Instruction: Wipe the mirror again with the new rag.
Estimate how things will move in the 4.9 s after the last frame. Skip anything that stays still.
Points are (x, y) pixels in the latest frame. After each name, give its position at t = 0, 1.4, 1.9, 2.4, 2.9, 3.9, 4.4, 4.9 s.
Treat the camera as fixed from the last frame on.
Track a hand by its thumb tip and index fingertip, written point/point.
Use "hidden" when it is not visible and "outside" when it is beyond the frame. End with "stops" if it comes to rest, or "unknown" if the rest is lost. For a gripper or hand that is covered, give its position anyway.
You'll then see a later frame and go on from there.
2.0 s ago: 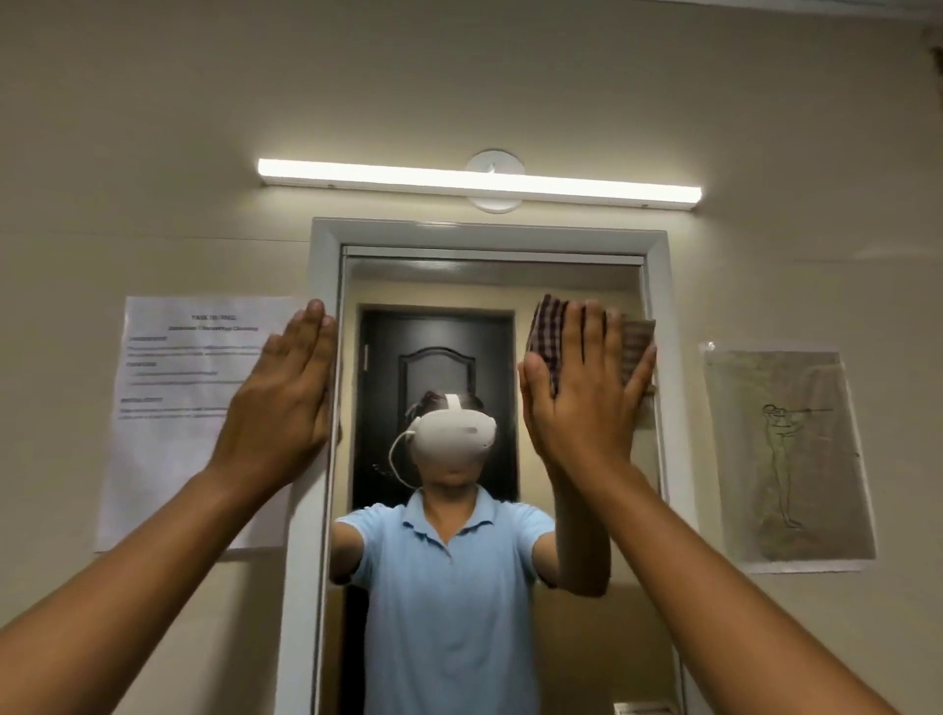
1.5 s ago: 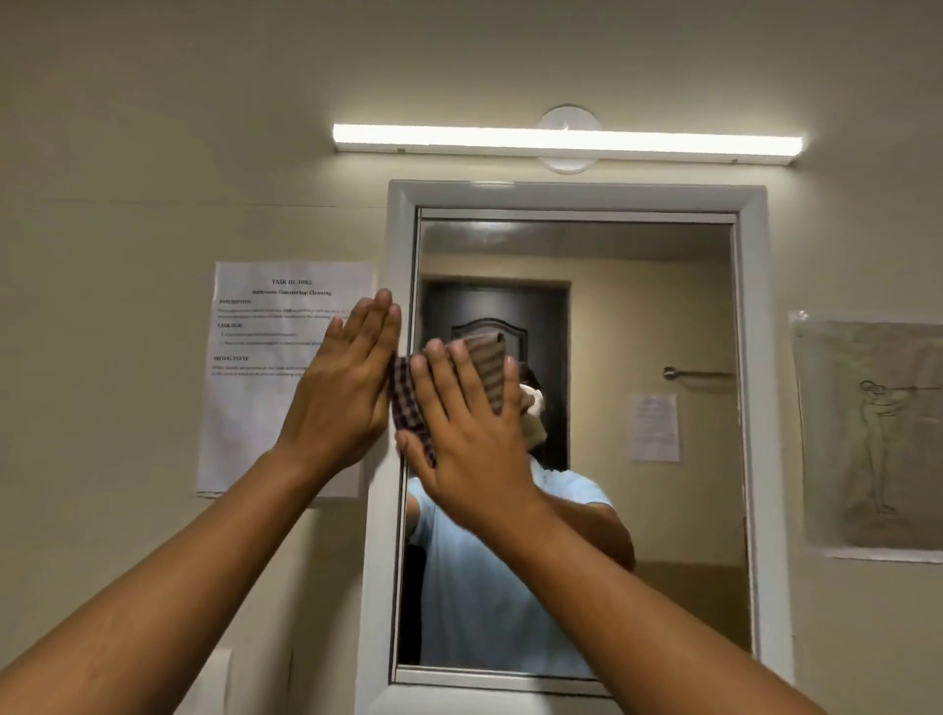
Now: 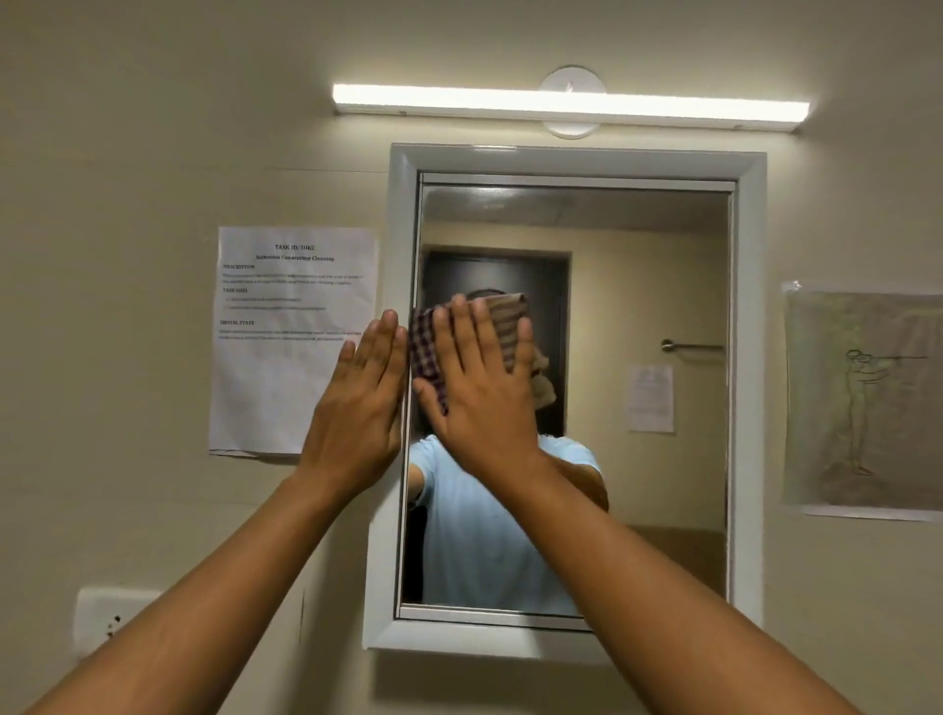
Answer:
purple checkered rag: (471, 351) (454, 475) (667, 451) (513, 500) (470, 588) (662, 603) (486, 644) (782, 693)
left hand: (401, 391)/(399, 328) (390, 452)/(388, 388) (398, 481)/(386, 415) (401, 487)/(390, 427) (378, 504)/(380, 433) (383, 509)/(382, 439) (383, 510)/(379, 440) (384, 517)/(368, 449)
right hand: (422, 380)/(448, 312) (407, 511)/(423, 439) (615, 470)/(648, 404) (455, 520)/(496, 455) (459, 648)/(447, 574) (647, 623)/(662, 609) (491, 681)/(463, 632) outside/(778, 669)

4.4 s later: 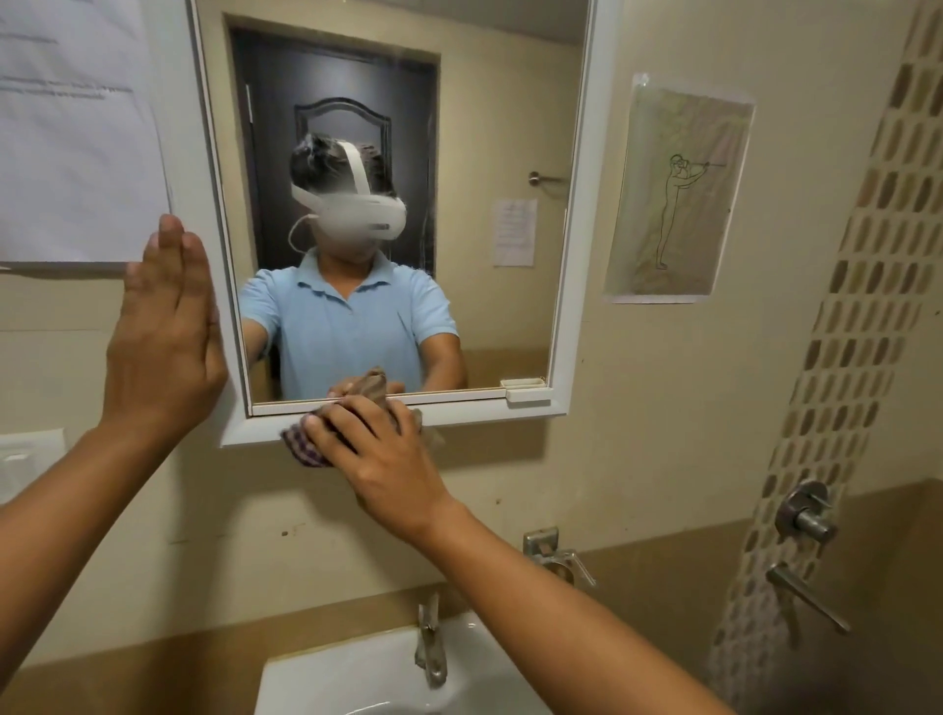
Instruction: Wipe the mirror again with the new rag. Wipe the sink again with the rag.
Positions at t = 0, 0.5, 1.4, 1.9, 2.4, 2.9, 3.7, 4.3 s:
purple checkered rag: (346, 425) (579, 422) (324, 568) (406, 704) (513, 690) (541, 659) (466, 655) (488, 645)
left hand: (207, 308)/(181, 222) (211, 317)/(174, 241) (294, 530)/(299, 531) (397, 637)/(418, 631) (490, 624)/(498, 624) (456, 657)/(456, 657) (437, 666)/(424, 650) (435, 672)/(425, 655)
right hand: (353, 451)/(322, 419) (573, 439)/(578, 408) (307, 557)/(323, 533) (435, 668)/(460, 627) (509, 666)/(482, 669) (534, 648)/(533, 638) (479, 683)/(453, 630) (457, 705)/(456, 637)

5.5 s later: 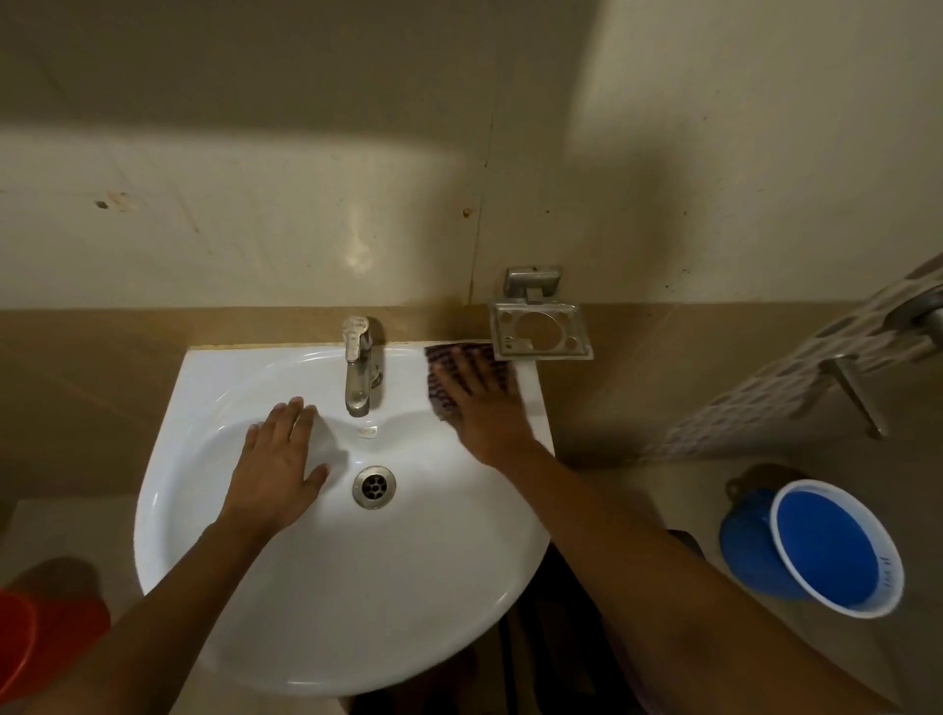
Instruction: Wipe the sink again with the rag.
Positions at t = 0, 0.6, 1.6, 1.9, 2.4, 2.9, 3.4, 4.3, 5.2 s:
purple checkered rag: (467, 380) (515, 431) (329, 669) (476, 597) (289, 657) (296, 650) (209, 474) (458, 448) (328, 506)
left hand: (326, 465)/(308, 409) (264, 554)/(234, 515) (257, 564)/(244, 540) (253, 562)/(239, 535) (185, 535)/(138, 501) (133, 508)/(141, 494) (143, 480)/(144, 491) (220, 524)/(172, 488) (216, 518)/(172, 485)
right hand: (450, 418)/(444, 372) (499, 480)/(492, 436) outside/(299, 649) (447, 604)/(459, 566) (249, 699)/(279, 612) (256, 687)/(292, 608) (177, 464)/(242, 442) (460, 462)/(448, 445) (302, 527)/(315, 483)

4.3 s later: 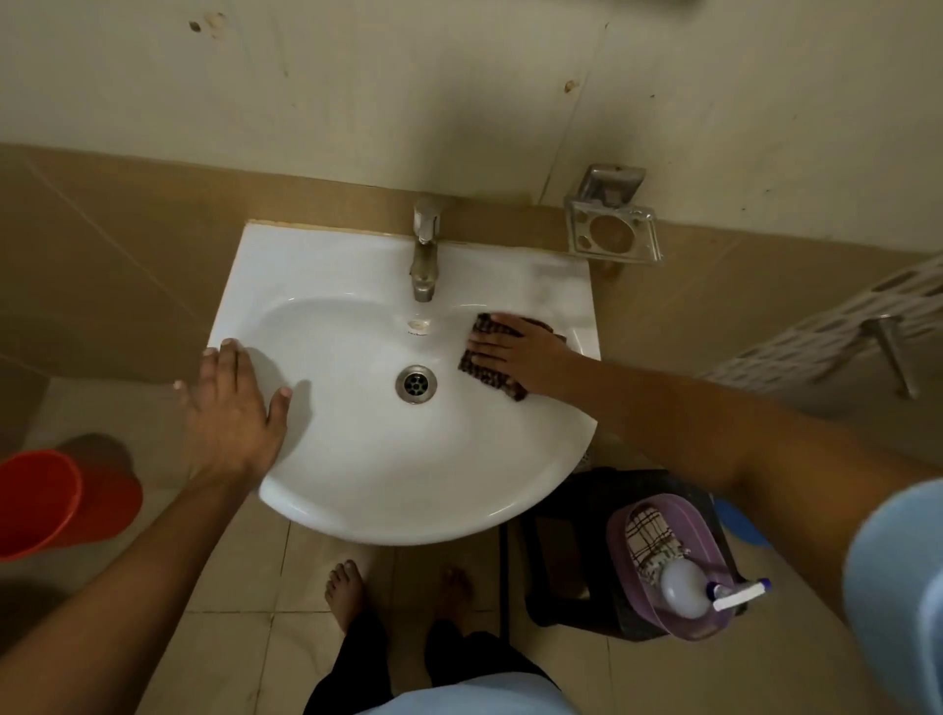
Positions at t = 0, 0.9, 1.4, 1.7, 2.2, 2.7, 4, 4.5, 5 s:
purple checkered rag: (504, 354) (373, 394) (499, 367) (425, 364) (280, 358) (319, 465) (285, 281) (277, 258) (357, 267)
left hand: (284, 387)/(237, 351) (281, 380)/(237, 347) (284, 382)/(239, 347) (282, 382)/(240, 349) (244, 394)/(236, 346) (309, 434)/(297, 421) (254, 277)/(252, 264) (339, 300)/(285, 229) (395, 325)/(371, 242)
right hand: (505, 366)/(492, 351) (349, 409)/(362, 372) (475, 367)/(495, 347) unknown

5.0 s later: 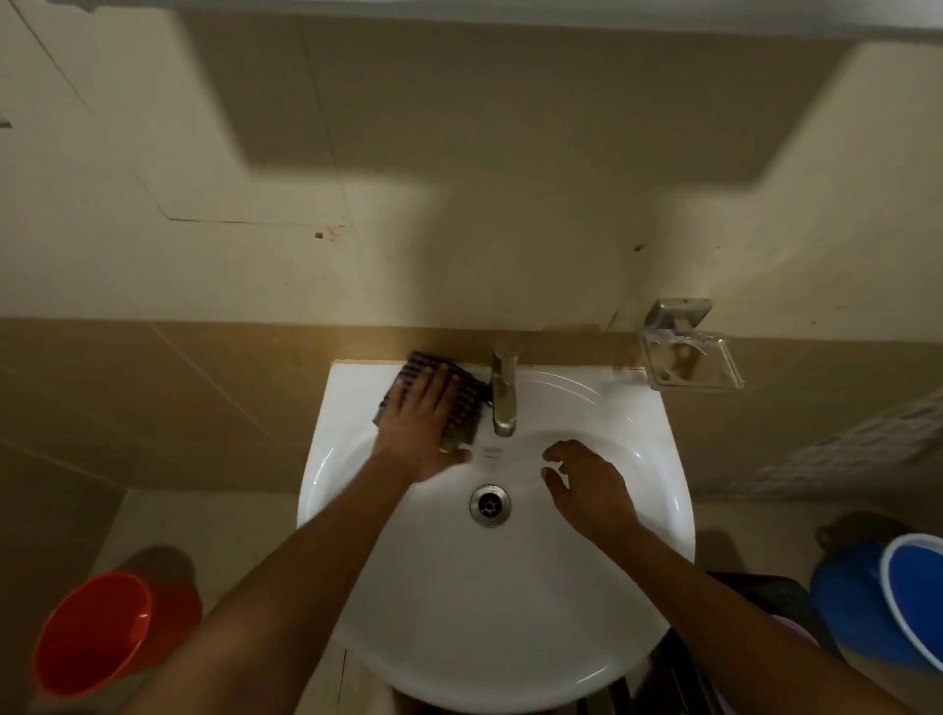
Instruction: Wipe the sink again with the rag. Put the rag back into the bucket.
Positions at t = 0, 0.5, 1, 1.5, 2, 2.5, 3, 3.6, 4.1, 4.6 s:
purple checkered rag: (435, 398) (464, 421) (543, 421) (576, 406) (655, 467) (596, 559) (519, 505) (507, 488) (607, 542) outside
left hand: (473, 452)/(447, 373) (540, 459)/(475, 397) (611, 472)/(554, 394) (616, 432)/(592, 381) (690, 514)/(704, 474) (581, 495)/(603, 501) (505, 486)/(510, 473) (481, 482)/(489, 456) (628, 575)/(608, 530) outside
right hand: (546, 467)/(545, 456) (611, 474)/(605, 423) (616, 475)/(606, 425) (663, 453)/(659, 418) (724, 455)/(707, 443) (632, 443)/(593, 474) (526, 467)/(517, 458) (527, 468)/(520, 452) (619, 506)/(624, 503) outside

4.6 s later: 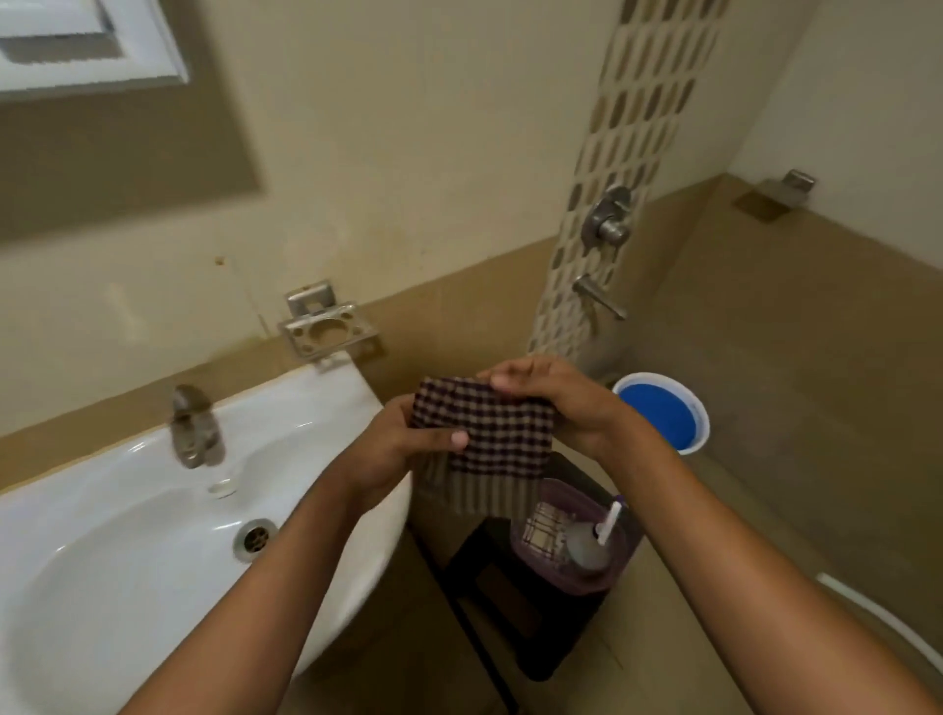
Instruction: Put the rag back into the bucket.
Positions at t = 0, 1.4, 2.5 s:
purple checkered rag: (483, 444) (562, 495) (555, 513)
left hand: (469, 442)/(474, 411) (573, 475)/(575, 490) (545, 531)/(557, 509)
right hand: (488, 379)/(477, 386) (566, 500)/(574, 500) (563, 521)/(563, 519)

